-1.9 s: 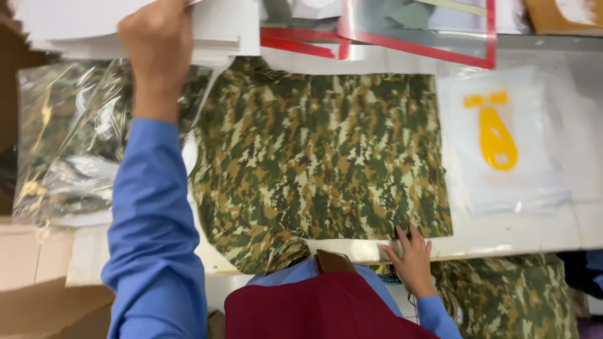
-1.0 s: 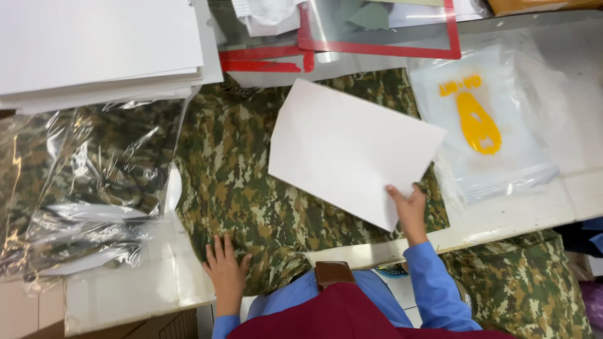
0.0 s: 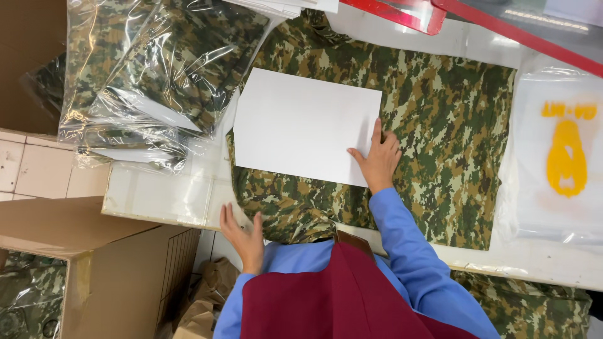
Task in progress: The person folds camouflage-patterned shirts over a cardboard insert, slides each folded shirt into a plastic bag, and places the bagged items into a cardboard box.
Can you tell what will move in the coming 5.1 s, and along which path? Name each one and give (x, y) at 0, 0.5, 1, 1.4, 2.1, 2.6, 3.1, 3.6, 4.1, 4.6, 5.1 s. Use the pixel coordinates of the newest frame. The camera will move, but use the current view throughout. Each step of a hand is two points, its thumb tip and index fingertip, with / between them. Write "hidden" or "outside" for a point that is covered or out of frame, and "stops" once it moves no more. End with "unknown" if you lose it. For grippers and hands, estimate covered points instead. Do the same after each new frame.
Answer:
camouflage shirt: (391, 137) (391, 137) (387, 136) (391, 127) (398, 122) (390, 148) (377, 154) (367, 174) (407, 170) (424, 169) (423, 166)
white cardboard insert: (306, 127) (305, 124) (306, 125) (311, 104) (328, 97) (307, 144) (315, 144) (288, 178) (336, 163) (301, 134) (300, 128)
left hand: (261, 220)/(231, 209) (273, 243)/(278, 253) (270, 215)/(275, 230) (301, 126)/(299, 101) (287, 108)/(283, 110) (267, 158)/(264, 156) (296, 78)/(325, 52) (272, 209)/(275, 203) (316, 180)/(316, 159) (310, 161)/(305, 160) (310, 154)/(298, 146)
right hand: (350, 153)/(380, 126) (342, 160)/(337, 144) (341, 159)/(336, 144) (344, 159)/(343, 151) (492, 147)/(497, 136) (482, 186)/(506, 176) (473, 119)/(473, 98) (479, 185)/(494, 188) (520, 176)/(553, 170) (327, 157)/(323, 153) (318, 155)/(317, 154)

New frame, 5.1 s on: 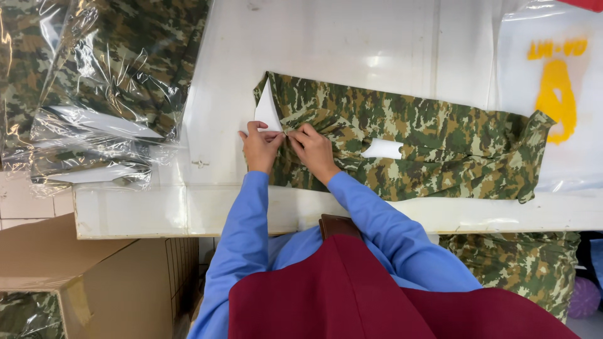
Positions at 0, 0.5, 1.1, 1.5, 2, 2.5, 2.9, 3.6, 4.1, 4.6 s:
camouflage shirt: (400, 139) (399, 139) (397, 137) (393, 140) (391, 142) (401, 140) (404, 136) (344, 130) (327, 108) (321, 110)
white cardboard insert: (268, 111) (264, 112) (263, 108) (264, 111) (264, 112) (261, 112) (263, 105) (196, 118) (261, 150) (285, 175)
left hand: (284, 139)/(268, 132) (278, 140)/(271, 141) (278, 133)/(275, 136) (280, 140)/(275, 139) (280, 140)/(273, 141) (279, 141)/(272, 139) (279, 138)/(273, 137) (211, 143)/(208, 143) (285, 166)/(280, 163) (258, 128)/(248, 128)
right hand: (290, 140)/(289, 139) (284, 142)/(285, 144) (286, 149)/(282, 143) outside (290, 92)/(282, 97) (266, 123)/(268, 127) (272, 137)/(276, 134) (436, 121)/(481, 111) (300, 170)/(305, 135) (348, 137)/(360, 126)

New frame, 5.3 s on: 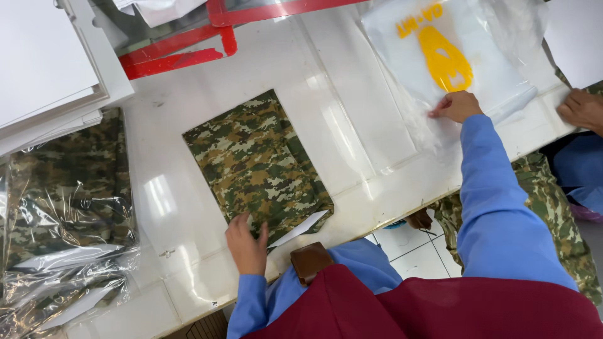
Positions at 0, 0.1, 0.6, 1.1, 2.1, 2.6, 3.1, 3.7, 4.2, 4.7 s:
camouflage shirt: (257, 168) (253, 179) stops
clear plastic bag with yellow emblem: (446, 61) (445, 65) (442, 46) (270, 155) (272, 160) (271, 181) (239, 193) (217, 133) (210, 92) (205, 117)
left hand: (266, 232)/(249, 220) (303, 223)/(294, 205) (286, 231)/(273, 210) (255, 221)/(264, 216) (280, 231)/(288, 238) (240, 247)/(241, 232) (172, 236)/(170, 220) (209, 205)/(196, 198) (176, 139)/(160, 117) (212, 187)/(179, 179)
right hand: (424, 120)/(436, 114) (430, 111)/(434, 113) (471, 24)/(462, 28) (258, 220)/(248, 211) (274, 236)/(291, 220) (269, 241)/(271, 242) (287, 164)/(282, 162) (289, 151)/(289, 147) (250, 90)/(255, 72) (266, 108)/(269, 92)

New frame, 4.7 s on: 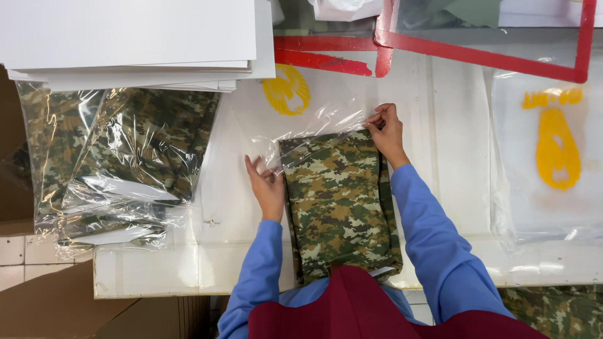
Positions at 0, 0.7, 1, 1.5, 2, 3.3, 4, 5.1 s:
camouflage shirt: (339, 202) (346, 207) (338, 211) (328, 208) (342, 209) (68, 229) (75, 173) hidden
white cardboard insert: (380, 271) hidden hidden hidden hidden (46, 311) (90, 239) hidden
clear plastic bag with yellow emblem: (301, 108) (304, 107) (314, 110) (317, 106) (343, 204) (67, 234) (77, 178) hidden
pile of bagged camouflage shirts: (115, 165) (115, 165) (115, 165) (115, 165) (115, 165) (115, 165) (43, 134) hidden
left hand: (281, 178)/(255, 158) (371, 130)/(374, 120) (383, 152)/(390, 145) (276, 175)/(281, 156) (286, 289)/(299, 266) outside (148, 231)/(84, 235) (125, 187)/(100, 168)
right hand: (365, 126)/(377, 112) (375, 153)/(383, 142) (371, 154)/(393, 139) (380, 163)/(373, 160) (403, 291)/(394, 283) (206, 317)/(172, 288) (106, 163)/(148, 128) (246, 244)/(246, 235)

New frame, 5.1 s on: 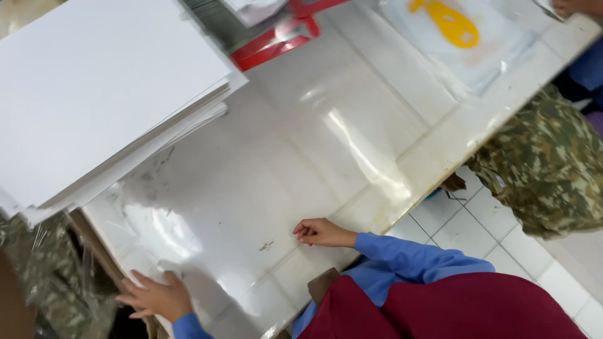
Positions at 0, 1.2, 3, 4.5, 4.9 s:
camouflage shirt: (542, 165) outside (454, 160) (291, 167) (287, 141)
left hand: (168, 283)/(135, 282) (371, 207)/(356, 193) (191, 331)/(162, 314) (211, 146)/(181, 155) (200, 139)/(191, 134)
right hand: (300, 244)/(294, 239) (510, 112)/(506, 109) (497, 39)/(476, 48) (321, 93)/(326, 73) (309, 72)/(314, 54)

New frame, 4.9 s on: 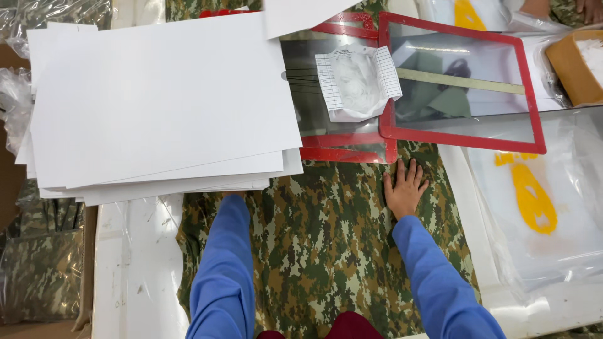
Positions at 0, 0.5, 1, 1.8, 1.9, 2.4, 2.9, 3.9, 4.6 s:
camouflage shirt: (325, 240) (331, 252) (327, 282) (327, 282) (327, 282) (327, 282) (327, 282) (356, 253) (342, 257)
white cardboard insert: (165, 99) (165, 99) (170, 94) (219, 135) (246, 157) (266, 255) (256, 258) (254, 242) (252, 261)
left hand: (251, 175)/(248, 165) (245, 215)/(219, 199) (326, 314)/(311, 286) outside/(233, 330) outside outside outside (245, 269)/(234, 268) (236, 279)/(228, 284)
right hand: (385, 179)/(400, 164) (334, 224)/(324, 208) (257, 128)/(294, 78) (306, 165)/(316, 143) (318, 193)/(327, 168) (324, 289)/(330, 274) (317, 293)/(330, 277) (347, 332)/(346, 303) (468, 242)/(465, 235)

